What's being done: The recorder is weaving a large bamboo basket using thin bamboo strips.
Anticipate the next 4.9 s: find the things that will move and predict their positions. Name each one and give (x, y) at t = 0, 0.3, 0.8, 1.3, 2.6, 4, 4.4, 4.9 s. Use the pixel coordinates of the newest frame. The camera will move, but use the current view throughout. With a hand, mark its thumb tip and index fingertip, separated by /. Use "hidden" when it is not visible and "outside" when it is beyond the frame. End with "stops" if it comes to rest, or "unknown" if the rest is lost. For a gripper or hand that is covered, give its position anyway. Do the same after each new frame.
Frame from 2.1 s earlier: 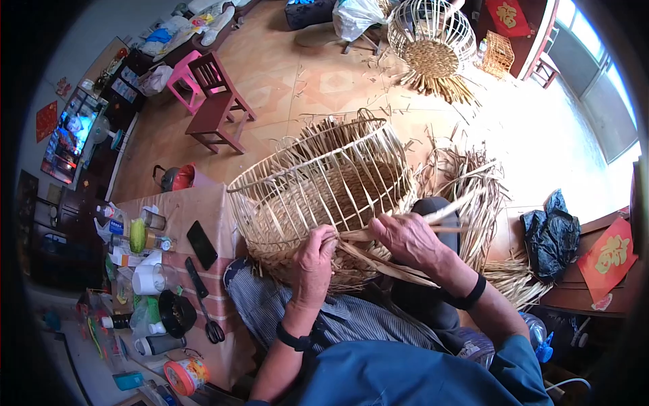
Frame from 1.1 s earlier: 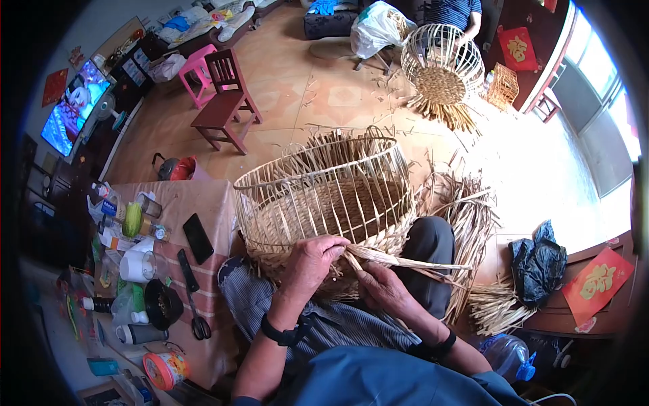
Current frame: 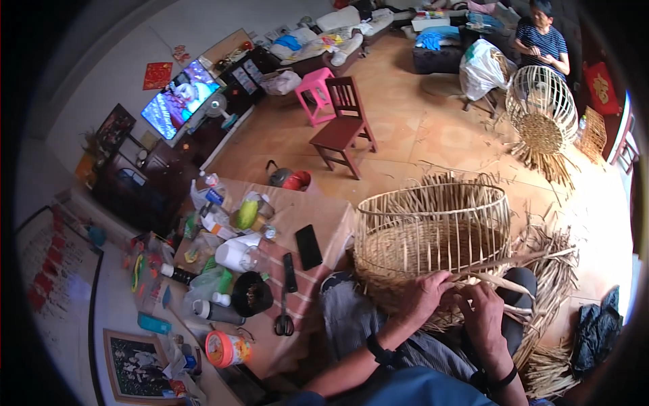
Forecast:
bunch of weaving strips: (479, 277) (476, 282) (471, 265) (470, 286) (470, 286) (449, 280) (463, 294) (474, 300)
left hand: (451, 284)/(449, 275) (439, 282)/(445, 272) (430, 303)/(438, 283) (437, 300)/(441, 281) (451, 279)/(453, 269) (405, 258)/(409, 259) (391, 275)/(401, 291) (444, 286)/(454, 275)
right hand: (456, 300)/(464, 292) (450, 276)/(456, 272) (449, 274)/(448, 269) (450, 284)/(447, 274) (458, 286)/(464, 272) (487, 281)/(485, 282) (488, 268)/(482, 280) (524, 263)/(518, 270)

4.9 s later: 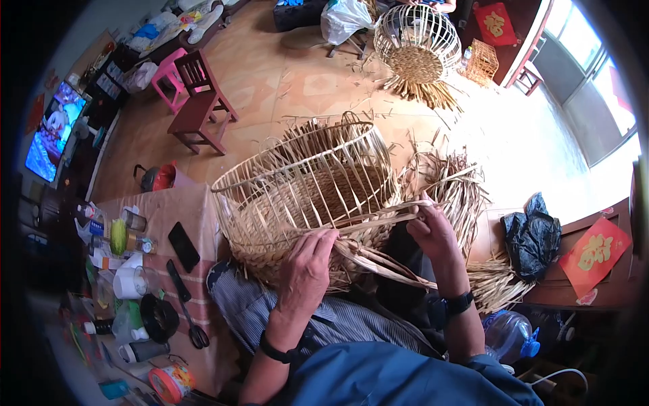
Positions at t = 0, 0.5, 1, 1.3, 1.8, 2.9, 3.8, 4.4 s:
bunch of weaving strips: (371, 252) (375, 249) (379, 250) (365, 255) (379, 251) (308, 161) (351, 187) (358, 194)
left hand: (328, 248)/(336, 232) (329, 247)/(337, 228) (339, 239)/(338, 229) (335, 235)/(336, 229) (340, 250)/(340, 236) (351, 238)/(349, 238) (355, 220)/(347, 220) (358, 224)/(348, 222)
right hand: (421, 196)/(416, 205) (442, 203)/(435, 206) (477, 203)/(463, 211) (374, 278)/(381, 256) (412, 244)/(398, 269) (338, 189)/(329, 174) (378, 201)/(380, 193) (381, 188)/(380, 196)

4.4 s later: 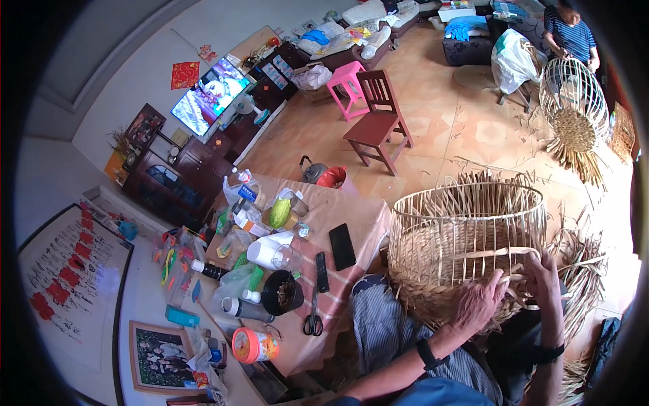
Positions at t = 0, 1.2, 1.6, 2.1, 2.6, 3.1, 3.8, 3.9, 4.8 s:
bunch of weaving strips: (513, 256) (465, 288) (466, 297) (470, 302) (469, 309) (471, 303) (482, 293) (480, 297) (464, 258)
left hand: (504, 284)/(497, 279) (445, 276)/(444, 268) (426, 287)/(435, 272) (440, 277)/(448, 273) (442, 279)/(452, 271) (444, 279)/(450, 275) (436, 290)/(455, 280) (433, 287)/(454, 278) (445, 287)/(450, 259)
right hand: (532, 256)/(528, 263) (465, 301)/(461, 305) (469, 322)/(466, 321) (515, 322)/(499, 330) (457, 356)/(471, 338) (496, 312)/(488, 339) (559, 280)/(539, 293) (518, 298)/(503, 307) (465, 226)/(466, 231)

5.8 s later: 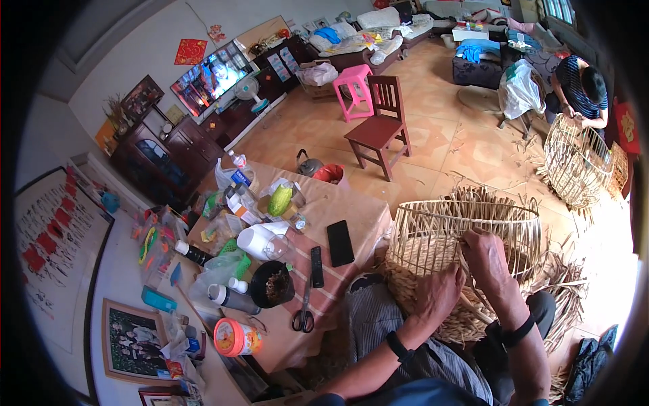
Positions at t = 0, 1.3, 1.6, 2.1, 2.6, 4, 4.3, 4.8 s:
large oval woven basket: (463, 266) (469, 263) (469, 264) (481, 255) (479, 255) (481, 262) (472, 262) (464, 264)
bunch of weaving strips: (462, 269) (467, 308) (452, 301) (449, 309) (448, 318) (464, 316) (465, 314) (468, 300)
single thin bamboo strip: hidden hidden hidden hidden hidden (577, 330) (508, 305) (526, 317)
left hand: (461, 271)/(453, 272) (455, 274)/(451, 270) (437, 265)/(441, 265) (427, 278)/(430, 265) (415, 276)/(416, 262) (428, 279)/(431, 272) (436, 283)/(438, 275) (447, 287)/(454, 282)
right hand: (464, 243)/(467, 242) (485, 308)/(489, 305) (456, 303)/(471, 298) (461, 330)/(458, 338) (557, 339)/(552, 342) (587, 336)/(585, 333) (513, 317)/(519, 307) (468, 296)/(479, 292)

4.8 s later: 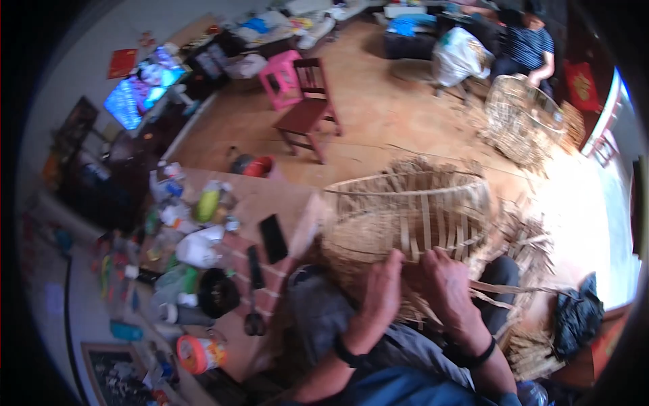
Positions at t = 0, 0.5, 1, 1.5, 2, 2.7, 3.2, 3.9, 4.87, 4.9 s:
bunch of weaving strips: (418, 279) (463, 282) (458, 283) (458, 282) (463, 285) (421, 278) (422, 276) (441, 274) (444, 269) (449, 263)
left hand: (392, 268)/(399, 261) (396, 261)/(393, 247) (399, 260)/(398, 249) (396, 267)/(400, 246) (398, 262)/(398, 251) (394, 275)/(402, 261) (402, 266)/(409, 256) (404, 265)/(411, 259) (406, 277)/(406, 265) (403, 275)/(401, 264)
right hand: (417, 275)/(428, 269) (411, 268)/(420, 265) (414, 261)/(419, 259) (412, 260)/(416, 259) (410, 266)/(417, 260) (432, 266)/(432, 258) (445, 285)/(436, 276) (409, 292)/(416, 275) (509, 277)/(490, 295) (531, 265)/(507, 286)

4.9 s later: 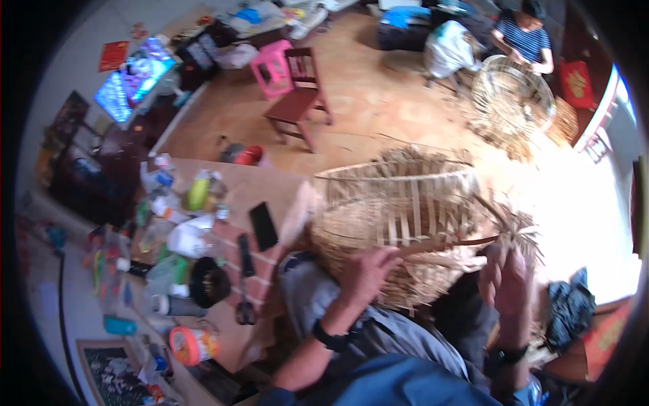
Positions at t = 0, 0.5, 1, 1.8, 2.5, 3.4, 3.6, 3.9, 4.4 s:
bunch of weaving strips: (441, 250) (427, 220) (408, 197) (403, 211) (429, 224) (425, 253) (426, 255) (435, 249) (412, 274)
left hand: (396, 262)/(394, 251) (391, 252)/(389, 246) (400, 242)/(393, 248) (402, 245)/(397, 249) (411, 246)/(404, 245) (407, 251)/(404, 244) (406, 254)/(403, 247) (408, 250)/(405, 248) (394, 255)/(397, 246)
right hand: (523, 252)/(500, 272) (417, 214)/(414, 225) (401, 213)/(402, 208) (411, 215)/(411, 199) (447, 217)/(455, 215) (422, 272)/(426, 271) (438, 245)/(431, 254) (478, 199)/(469, 209) (436, 286)/(430, 308)

